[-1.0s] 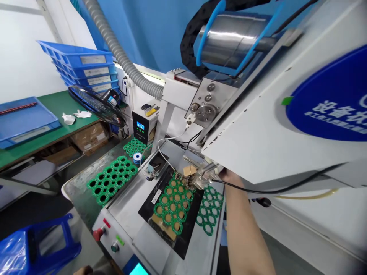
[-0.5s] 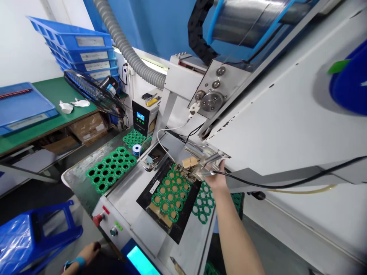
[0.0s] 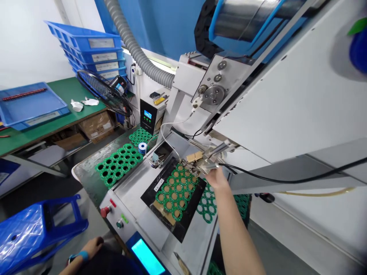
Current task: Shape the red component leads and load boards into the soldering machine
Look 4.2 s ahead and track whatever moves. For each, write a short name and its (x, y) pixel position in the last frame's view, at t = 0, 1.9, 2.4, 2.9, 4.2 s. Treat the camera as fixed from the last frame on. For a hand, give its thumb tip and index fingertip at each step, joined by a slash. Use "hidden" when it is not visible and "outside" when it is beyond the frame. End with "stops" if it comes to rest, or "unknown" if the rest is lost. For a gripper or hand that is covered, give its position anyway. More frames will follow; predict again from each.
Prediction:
left hand: (106, 245)/(104, 244) (101, 267)/(99, 265) (108, 250)/(107, 247) (106, 242)/(105, 239) (92, 244)/(90, 243)
right hand: (214, 156)/(207, 156) (169, 260)/(159, 254) outside outside (108, 272)/outside

